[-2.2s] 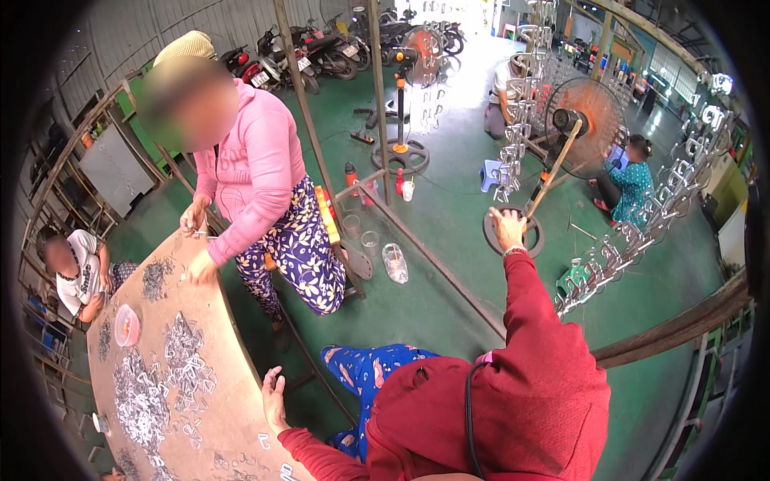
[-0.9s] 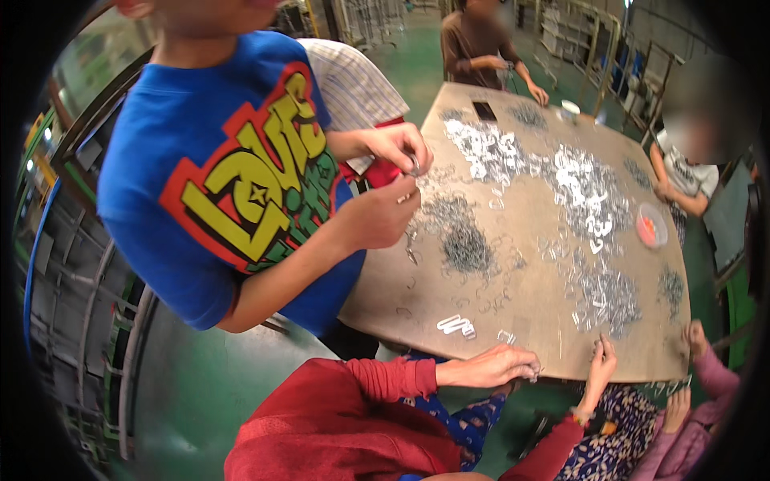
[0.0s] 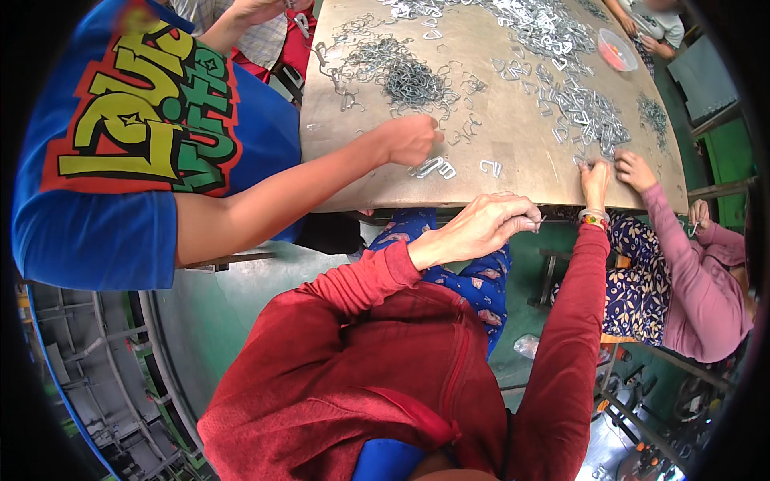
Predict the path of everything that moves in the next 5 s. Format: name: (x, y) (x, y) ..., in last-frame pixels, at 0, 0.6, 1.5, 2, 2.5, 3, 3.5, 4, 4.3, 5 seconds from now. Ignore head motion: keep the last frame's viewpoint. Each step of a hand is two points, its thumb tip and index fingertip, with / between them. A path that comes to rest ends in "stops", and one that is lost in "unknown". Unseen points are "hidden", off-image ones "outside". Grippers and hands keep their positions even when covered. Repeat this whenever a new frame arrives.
chain of linked metal hooks and buckles: (537, 224) (558, 220) (554, 241) (548, 240) (547, 238) (531, 246) (525, 230) (541, 217) (541, 222) (531, 236)
silver triangular metal buckle: hidden hidden hidden hidden hidden (560, 134) (559, 171) (545, 212) hidden hidden
left hand: (531, 227)/(534, 218) (544, 226)/(544, 222) (433, 101)/(435, 99) (480, 121)/(484, 118) (538, 236)/(540, 232) (524, 248)/(526, 244) (517, 238)/(517, 232) (525, 238)/(526, 224) (484, 105)/(483, 95) (459, 94)/(459, 81)
right hand: (582, 164)/(591, 161) (567, 226)/(576, 214) (567, 250)/(576, 240) (559, 251)/(570, 242) (542, 251)/(550, 242) (564, 139)/(565, 132) (569, 179)/(571, 168) (549, 227)/(561, 220) (554, 239)/(565, 232) (553, 248)/(560, 242)

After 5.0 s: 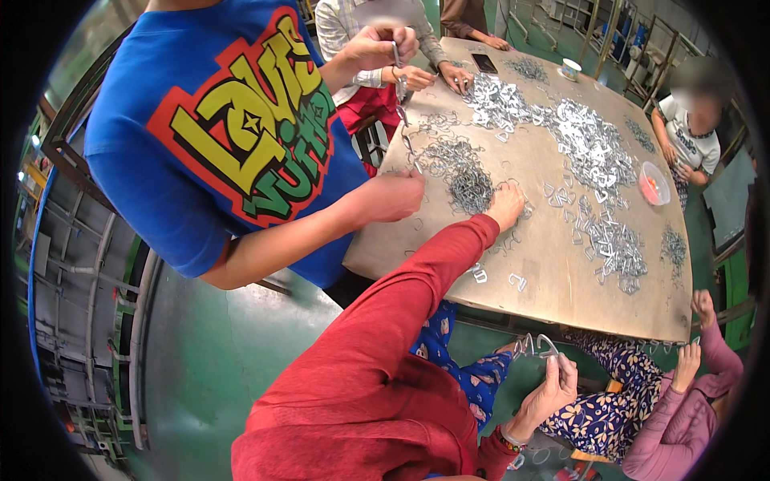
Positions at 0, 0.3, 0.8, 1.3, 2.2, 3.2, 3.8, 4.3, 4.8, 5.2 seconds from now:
chain of linked metal hooks and buckles: (534, 346) (529, 350) (559, 347) (559, 340) (557, 335) (538, 339) (534, 344) (561, 345) (565, 349) (560, 345)
left hand: (508, 209)/(512, 197) (522, 205)/(521, 203) (551, 356)/(551, 346) (551, 343)/(553, 342) (547, 337)/(550, 335) (510, 178)/(512, 176) (551, 242)/(555, 237) (547, 347)/(554, 342) (555, 346)/(562, 343) (549, 346)/(559, 343)
right hand: (550, 360)/(557, 355) (545, 359)/(551, 354) (555, 355)/(561, 349) (598, 330)/(601, 321) (583, 323)/(590, 310) (548, 354)/(561, 343) (552, 355)/(558, 345) (551, 353)/(561, 345) (558, 356)/(569, 346) (554, 348)/(560, 339)

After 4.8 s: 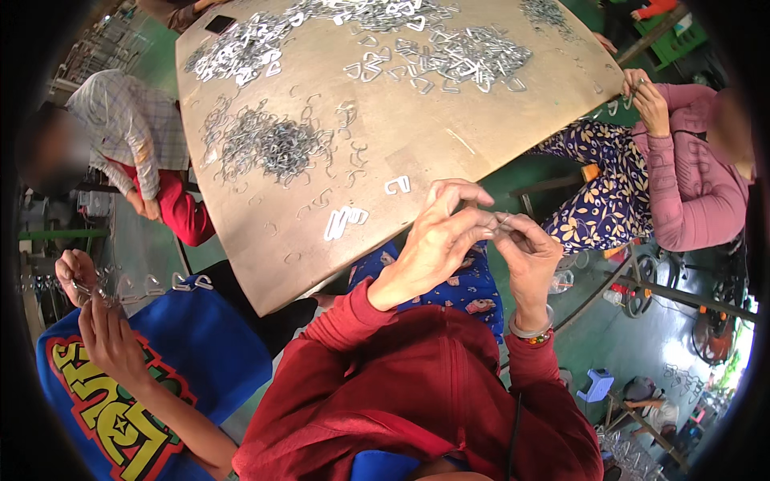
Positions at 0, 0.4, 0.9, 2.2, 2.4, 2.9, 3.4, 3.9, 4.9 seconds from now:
chain of linked metal hooks and buckles: (497, 225) (489, 222) (476, 223) (472, 224) (475, 211) (454, 225) (466, 240) (490, 259) (480, 260)
left hand: (483, 232)/(486, 225) (477, 234)/(484, 225) (461, 226)/(463, 228) (467, 245)/(468, 234) (469, 236)/(467, 226) (332, 144)/(326, 143) (315, 138)/(308, 124) (270, 110)/(274, 104) (322, 148)/(322, 138)
right hand: (497, 234)/(500, 215) (486, 227)/(484, 215) (488, 217)/(496, 186) (491, 221)/(491, 193) (496, 211)/(495, 196) (490, 221)/(491, 209) (508, 220)/(506, 206) (527, 252)/(530, 240) (519, 254)/(534, 224)

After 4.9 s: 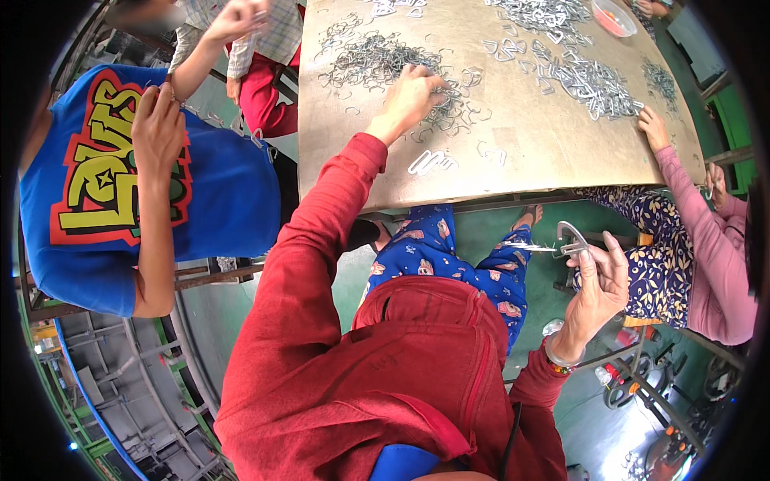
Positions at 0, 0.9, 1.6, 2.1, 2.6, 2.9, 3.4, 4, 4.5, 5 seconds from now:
chain of linked metal hooks and buckles: (549, 245) (547, 236) (548, 241) (552, 241) (554, 246) (556, 228) (574, 225) (553, 249) (567, 234) (557, 217)
silver triangular metal buckle: hidden hidden hidden hidden hidden hidden hidden (541, 92) (582, 204) (562, 210)
left hand: (441, 95)/(444, 86) (430, 89)/(439, 84) (456, 106)/(456, 101) (417, 75)/(424, 72) (507, 120)/(506, 122) (554, 227)/(556, 218) (561, 228)/(563, 222) (545, 258)/(544, 251) (557, 243)/(556, 234) (546, 239)/(545, 222)
right hand: (584, 253)/(604, 234) (581, 239)/(595, 221) (578, 249)/(586, 240) (581, 254)/(589, 244) (579, 253)/(587, 243) (562, 235)/(569, 224) (604, 221)/(604, 205) (539, 93)/(546, 89) (587, 215)/(592, 196) (573, 221)/(579, 210)

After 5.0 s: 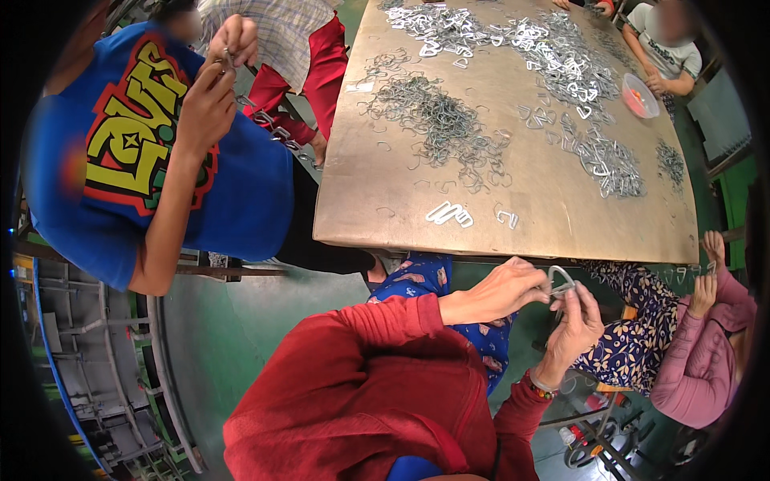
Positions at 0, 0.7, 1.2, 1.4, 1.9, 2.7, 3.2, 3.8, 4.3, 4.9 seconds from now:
chain of linked metal hooks and buckles: (555, 286) (517, 274) (537, 285) (565, 285) (572, 286) (535, 288) (540, 299) (560, 278) (558, 284) (532, 284)
silver triangular metal buckle: hidden hidden hidden hidden hidden hidden (590, 182) (568, 271) (572, 281) hidden
left hand: (541, 304)/(543, 289) (409, 139)/(408, 137) (552, 260)/(553, 254) (557, 298)/(557, 291) (561, 295)/(566, 283) (527, 296)/(535, 292) (526, 303)/(533, 302) (542, 291)/(546, 286) (535, 296)/(548, 251) (457, 134)/(458, 128)
right hand: (569, 292)/(576, 282) (554, 274)/(555, 264) (568, 288)/(571, 277) (570, 287)/(571, 277) (560, 293)/(562, 285) (605, 171)/(610, 169) (609, 192)/(614, 188) (572, 286)/(584, 271) (576, 297)/(588, 289) (569, 295)/(578, 285)

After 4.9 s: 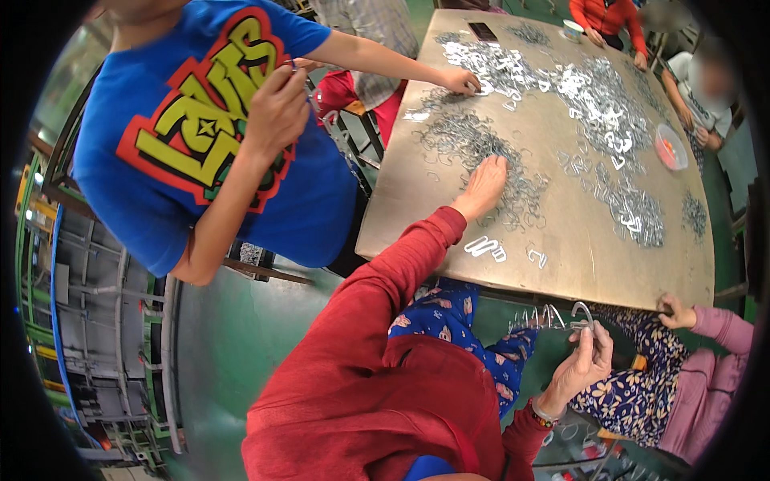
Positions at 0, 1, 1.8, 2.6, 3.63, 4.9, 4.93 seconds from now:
chain of linked metal hooks and buckles: (553, 319) (567, 328) (571, 336) (591, 328) (546, 328) (576, 340) (575, 341)
left hand: (500, 173)/(502, 168) (560, 320)/(563, 317) (561, 343)/(561, 336) (575, 338)/(576, 332) (486, 192)/(489, 189) (570, 345)/(573, 335) (569, 345)/(571, 337)
right hand: (585, 331)/(594, 323) (569, 331)/(576, 324) (624, 246)/(623, 240) (607, 326)/(613, 315) (574, 339)/(582, 331) (567, 347)/(575, 342) (575, 345)/(583, 339)

